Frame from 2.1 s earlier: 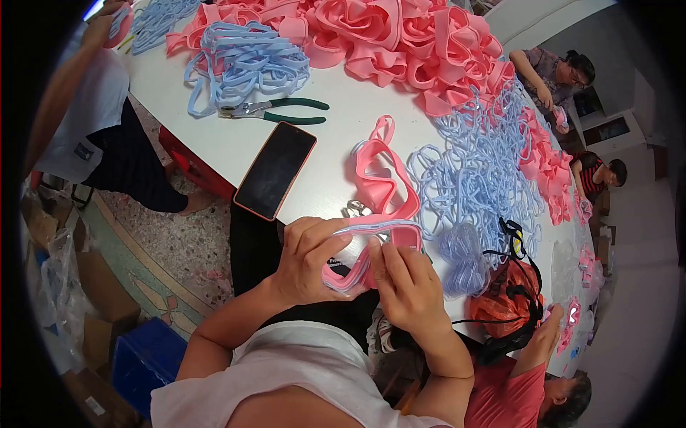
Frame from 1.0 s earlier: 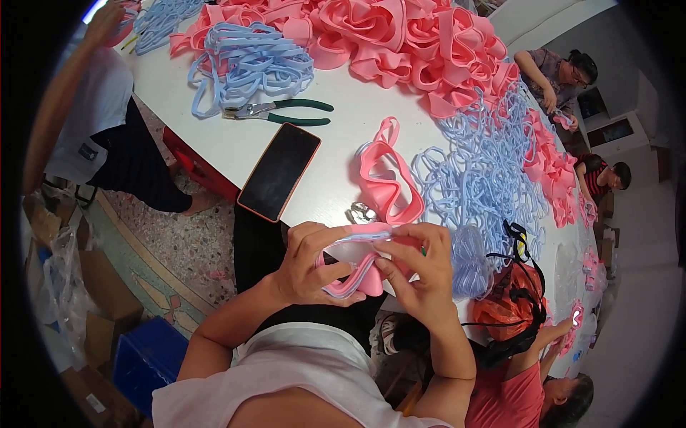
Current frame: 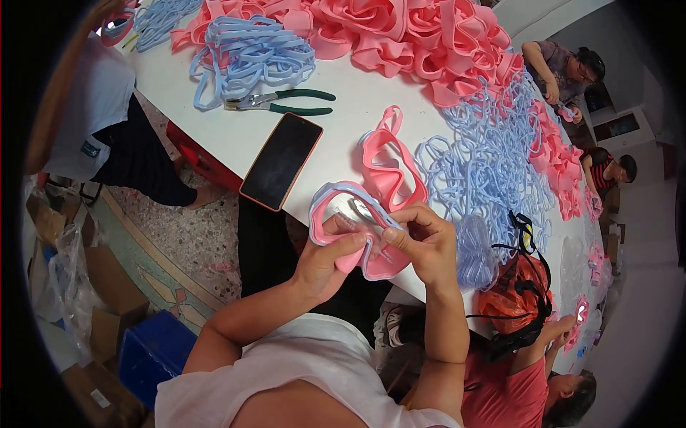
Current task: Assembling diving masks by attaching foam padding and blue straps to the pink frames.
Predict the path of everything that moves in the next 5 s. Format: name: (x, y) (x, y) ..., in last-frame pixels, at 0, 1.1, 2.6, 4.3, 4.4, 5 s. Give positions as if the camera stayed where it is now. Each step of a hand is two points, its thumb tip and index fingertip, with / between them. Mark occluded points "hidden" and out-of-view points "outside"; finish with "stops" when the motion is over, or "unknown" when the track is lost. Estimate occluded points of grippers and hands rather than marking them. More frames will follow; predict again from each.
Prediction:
pink diving mask with clear lens: (360, 230) (369, 211) (353, 228) (301, 219) stops
left hand: (358, 238)/(361, 227) (335, 196)/(337, 157) (329, 252)/(344, 216) (286, 239)/(270, 195) stops
right hand: (382, 230)/(386, 220) (408, 238)/(415, 211) (392, 258)/(396, 247) (529, 142)/(524, 142) (533, 142)/(526, 142) (461, 152)/(463, 141)

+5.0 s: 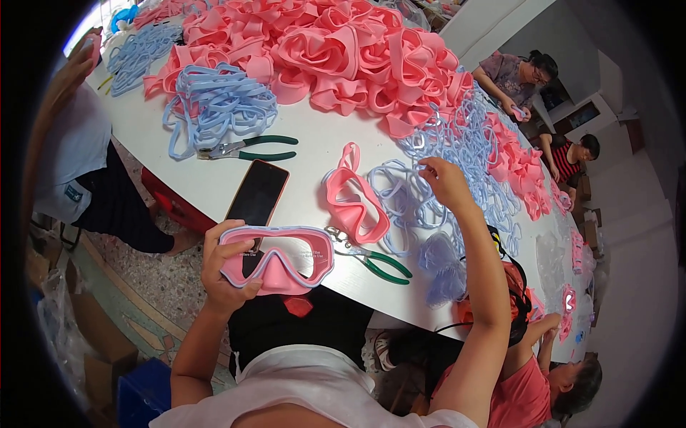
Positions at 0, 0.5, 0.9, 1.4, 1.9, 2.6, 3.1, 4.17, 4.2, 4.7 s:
pink diving mask with clear lens: (277, 258) (285, 260) (304, 262) (314, 280) (322, 275) (318, 295) (281, 260) (264, 268) (265, 268) (256, 244)
light blue mask frame: hidden (391, 179) (314, 257) (317, 284) (320, 280) (312, 289) (280, 266) (260, 271) (259, 270) (255, 251)
left hand: (268, 279)/(248, 240) (278, 283)/(256, 243) (313, 290)/(267, 233) (325, 315)/(293, 285) (317, 282)/(319, 260) (314, 295)/(316, 278) (266, 268)/(261, 253) (248, 270)/(247, 254) (248, 270)/(247, 254) (239, 255)/(236, 239)
right hand: (417, 175)/(418, 165) (398, 167)/(399, 164) (343, 233)/(341, 217) (336, 272)/(331, 251) (343, 281)/(337, 259) (340, 291)/(333, 275) (376, 277)/(391, 255) (389, 277)/(389, 249) (390, 277)/(390, 251) (406, 282)/(387, 259)

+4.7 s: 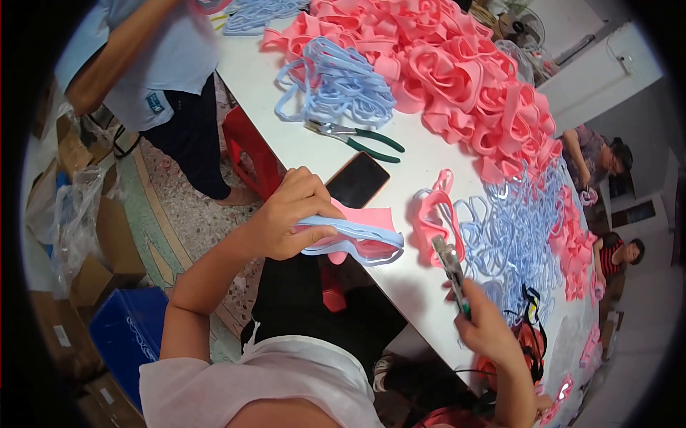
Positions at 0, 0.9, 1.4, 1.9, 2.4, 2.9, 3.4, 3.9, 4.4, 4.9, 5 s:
pink diving mask with clear lens: (356, 231) (374, 259) (374, 254) (381, 251) (365, 224) (384, 256) (398, 282) (390, 274) (377, 265) (364, 262) (364, 256)
light blue mask frame: (352, 238) (375, 260) (376, 257) (382, 253) (364, 220) (384, 252) (401, 277) (392, 270) (377, 260) (366, 258) (365, 252)
green-handled pliers: (454, 276) (441, 260) (439, 257) (455, 259) (424, 285) (426, 302) stops
left hand: (333, 235)/(338, 219) (367, 261)/(375, 246) (375, 257)/(383, 243) (370, 254)/(376, 235) (340, 202)/(342, 197) (366, 234)/(366, 228) (402, 265)/(411, 252) (394, 256)/(396, 246) (379, 247)/(380, 226) (368, 250)/(367, 226) (365, 245)/(366, 223)
right hand: (461, 315)/(453, 289) (476, 261)/(474, 244) (473, 256)/(474, 245) (491, 255)/(493, 246) (433, 304)/(452, 297) (433, 264)/(449, 234) (421, 267)/(420, 251) (412, 259)/(414, 238) (408, 248)/(408, 222) (390, 250)/(393, 219) (393, 249)/(396, 219)

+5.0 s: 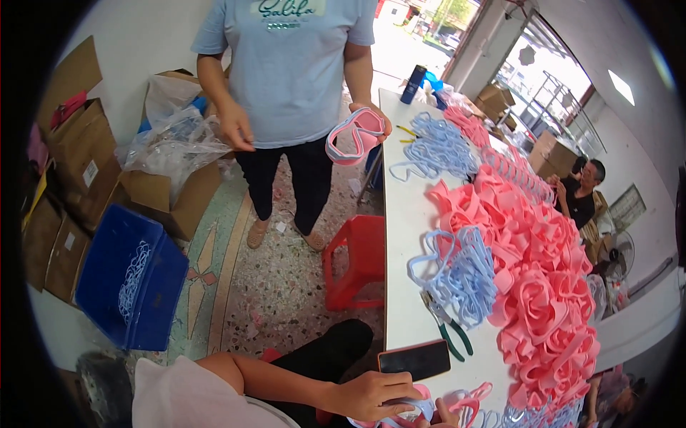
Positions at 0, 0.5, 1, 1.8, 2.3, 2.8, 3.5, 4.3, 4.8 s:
pink diving mask with clear lens: (401, 412) (399, 409) (400, 412) (409, 422) (412, 423) (411, 423) (426, 427) outside outside
light blue mask frame: (403, 410) (403, 407) (403, 409) (406, 424) (409, 425) (409, 424) outside outside outside
pink diving mask with blue rim: (355, 136) (355, 136) (355, 136) (355, 136) (463, 175) (448, 175) (469, 184) stops
left hand: (410, 407)/(423, 394) (411, 405)/(422, 391) (418, 407)/(429, 391) (432, 168)/(435, 161) (430, 156)/(426, 153) (450, 142)/(445, 136) (465, 388)/(481, 369) outside/(461, 421) outside
right hand: (421, 418)/(440, 401) (422, 414)/(436, 399) (427, 416)/(441, 401) outside/(449, 414) outside/(452, 417) outside/(453, 415) outside/(469, 424) outside outside

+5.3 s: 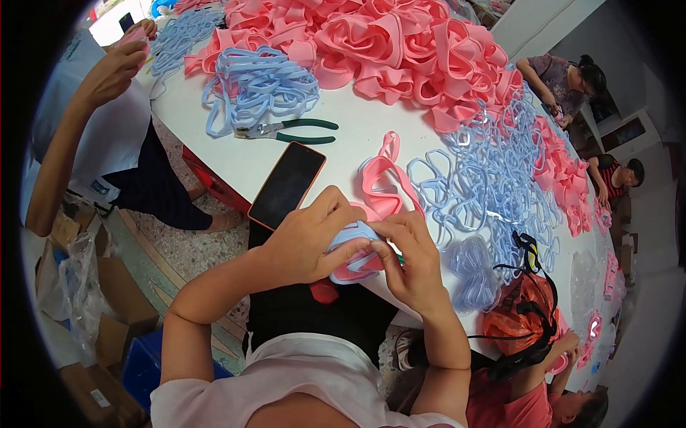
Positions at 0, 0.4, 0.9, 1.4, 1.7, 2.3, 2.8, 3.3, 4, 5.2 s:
pink diving mask with clear lens: (356, 254) (346, 269) (345, 260) (350, 261) (355, 253) (353, 237) (357, 236) (343, 218) (344, 226) (325, 168)
light blue mask frame: (355, 246) (346, 265) (343, 258) (345, 259) (350, 252) (344, 241) (350, 242) (337, 225) (343, 235) (336, 155)
left hand: (362, 247)/(364, 218) (353, 235)/(349, 219) (346, 221)/(344, 211) (347, 225)/(351, 215) (346, 212)/(344, 205) (318, 208)/(318, 198) (331, 223)/(330, 211) (321, 217)/(318, 203) (316, 210)/(318, 199) (275, 117)/(282, 128)
right hand: (373, 243)/(374, 225) (366, 236)/(364, 223) (364, 228)/(361, 217) (364, 231)/(362, 214) (364, 224)/(364, 203) (378, 254)/(380, 214) (380, 222)/(395, 217) (360, 231)/(365, 214) (401, 240)/(411, 218) (489, 272)/(502, 265)

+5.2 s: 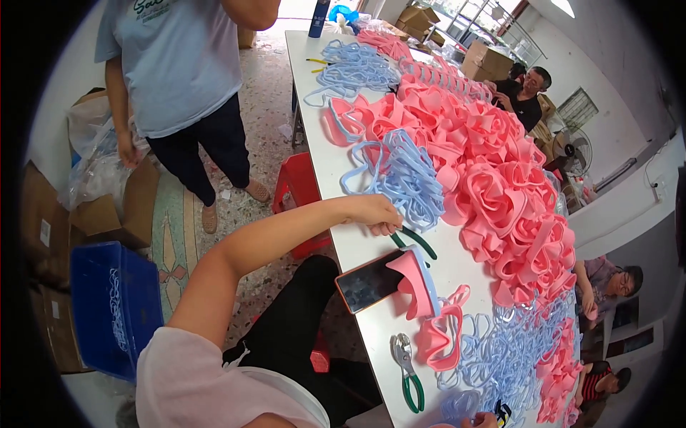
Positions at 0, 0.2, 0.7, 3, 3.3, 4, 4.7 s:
pink diving mask with blue rim: (344, 122) (344, 122) (342, 117) (321, 66) (314, 74) (301, 134) (309, 139)
left hand: (400, 215)/(396, 225) (365, 140)/(362, 135) (347, 136)/(338, 115) (326, 114)/(326, 99) (305, 112)/(308, 100) (272, 139)/(273, 123) (270, 129)/(278, 124)

